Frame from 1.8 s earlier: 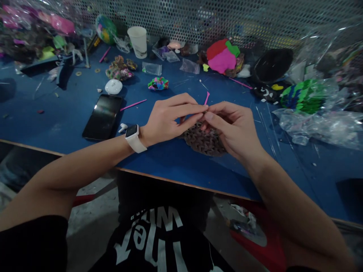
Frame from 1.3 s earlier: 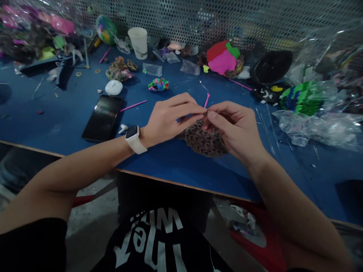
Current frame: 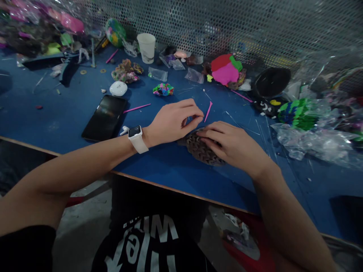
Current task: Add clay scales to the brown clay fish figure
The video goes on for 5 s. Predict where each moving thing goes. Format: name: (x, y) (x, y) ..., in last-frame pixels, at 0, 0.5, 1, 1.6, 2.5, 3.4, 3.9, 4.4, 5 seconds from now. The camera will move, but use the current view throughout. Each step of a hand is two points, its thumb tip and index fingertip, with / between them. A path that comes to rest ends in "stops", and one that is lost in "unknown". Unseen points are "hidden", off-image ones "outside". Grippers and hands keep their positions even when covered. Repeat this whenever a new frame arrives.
brown clay fish figure: (203, 149) (203, 149) (203, 149) (210, 145) (210, 111) (233, 96) (231, 88) (242, 82) (227, 33)
left hand: (201, 117)/(201, 120) (201, 118)/(200, 122) (199, 119)/(199, 122) (196, 137)/(191, 132) (206, 103)/(196, 104) (202, 121)/(201, 115) (204, 122)/(197, 116) (197, 122)/(206, 110) (200, 138)/(214, 132)
right hand: (204, 139)/(194, 138) (202, 140)/(195, 143) (203, 138)/(193, 140) (211, 130)/(209, 127) (228, 115)/(225, 100) (225, 111)/(232, 101) (216, 115)/(221, 105) (228, 105)/(236, 96) (224, 49)/(240, 45)

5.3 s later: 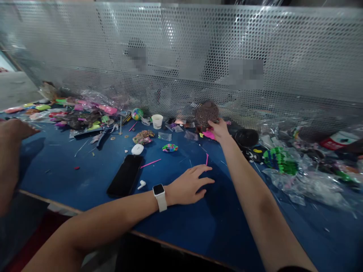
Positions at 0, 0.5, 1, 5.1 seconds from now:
brown clay fish figure: (206, 116) (201, 117) hidden (199, 118)
left hand: (205, 190)/(214, 183) (204, 188)/(212, 180) (204, 188)/(212, 180) (185, 267)/(195, 265)
right hand: (205, 121)/(214, 119) (199, 123)/(206, 120) unknown

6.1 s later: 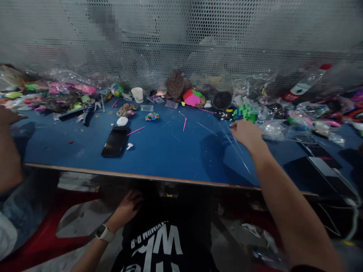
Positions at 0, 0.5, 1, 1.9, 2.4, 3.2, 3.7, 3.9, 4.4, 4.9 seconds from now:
thin metal wire: (234, 147) (234, 147) (216, 133) (167, 95) (162, 137) (154, 136) (156, 138) (155, 139) (161, 138) (163, 134)
thin metal wire: (239, 146) (238, 151) (222, 146) (179, 129) (186, 120) (184, 137) (175, 133) (185, 134) (190, 136) (191, 135)
left hand: (140, 204)/(146, 201) (148, 206)/(154, 204) (149, 205)/(155, 203) (178, 99)/(180, 105) (180, 113)/(181, 112) (181, 117)/(182, 116) (182, 120)/(184, 115) (183, 118)/(183, 115) (183, 116)/(181, 115) (184, 115)/(182, 116)

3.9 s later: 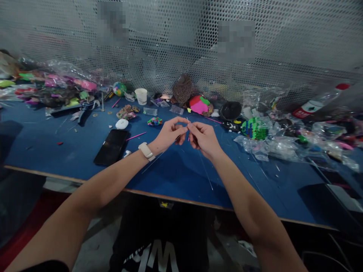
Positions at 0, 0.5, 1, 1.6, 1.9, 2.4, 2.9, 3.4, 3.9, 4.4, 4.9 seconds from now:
thin metal wire: (159, 156) (167, 155) (170, 154) (169, 153) (170, 153) (172, 154) hidden hidden hidden hidden (186, 145)
thin metal wire: (201, 157) (206, 159) (207, 159) (208, 159) (208, 158) (197, 123) (196, 124) (201, 139) (202, 139) (199, 135) (196, 130)
left hand: (191, 128)/(190, 124) (191, 126)/(189, 124) (194, 125)/(190, 125) (193, 124)/(188, 124) (196, 125)/(191, 124) (200, 129)/(193, 125) (199, 127)/(195, 126) (198, 128)/(197, 125) (196, 131)/(205, 124) (195, 130)/(204, 122) (200, 134)/(198, 126)
right hand: (187, 121)/(188, 133) (186, 121)/(186, 130) (188, 120)/(188, 131) (186, 124)/(186, 131) (188, 121)/(191, 133) (192, 118)/(192, 133) (193, 119)/(196, 134) (196, 115)/(195, 133) (195, 121)/(199, 133) (193, 117)/(198, 134) (198, 118)/(196, 133)

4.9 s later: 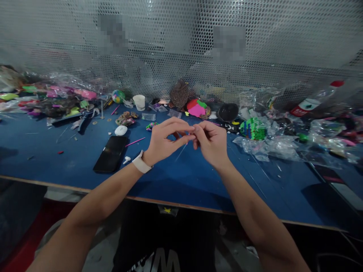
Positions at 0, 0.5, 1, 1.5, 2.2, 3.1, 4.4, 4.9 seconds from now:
thin metal wire: (193, 134) (196, 174) (199, 182) (184, 161) (187, 123) (205, 120) (206, 116) hidden
left hand: (196, 138)/(194, 130) (190, 137)/(188, 134) (187, 134)/(188, 131) (186, 133)/(187, 132) (193, 108)/(193, 107) (191, 95)/(191, 96) (190, 95)/(192, 96) (191, 99)/(193, 98)
right hand: (192, 123)/(193, 137) (188, 126)/(193, 142) (187, 126)/(191, 139) (184, 131)/(186, 139) (187, 111)/(192, 115) (189, 99)/(194, 104) (190, 95)/(194, 98) (189, 94)/(193, 102)

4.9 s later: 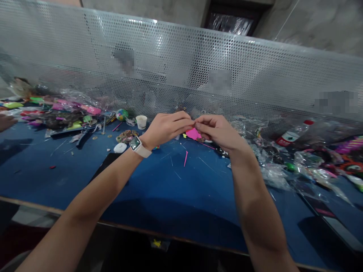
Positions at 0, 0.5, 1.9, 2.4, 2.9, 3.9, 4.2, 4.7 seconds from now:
thin metal wire: hidden hidden hidden (196, 159) (200, 168) (192, 143) (190, 146) (184, 132)
left hand: (191, 127)/(192, 125) (191, 123)/(187, 123) (181, 123)/(175, 130) (187, 124)/(181, 130) (192, 127)/(181, 131) (186, 120)/(182, 127) (187, 123)/(179, 130) (187, 125)/(178, 131)
right hand: (189, 124)/(192, 130) (188, 126)/(191, 129) (185, 128)/(183, 130) (187, 128)/(185, 132) (186, 127)/(187, 130) (185, 128)/(186, 125) (185, 135)/(184, 127) (182, 130)/(184, 128)

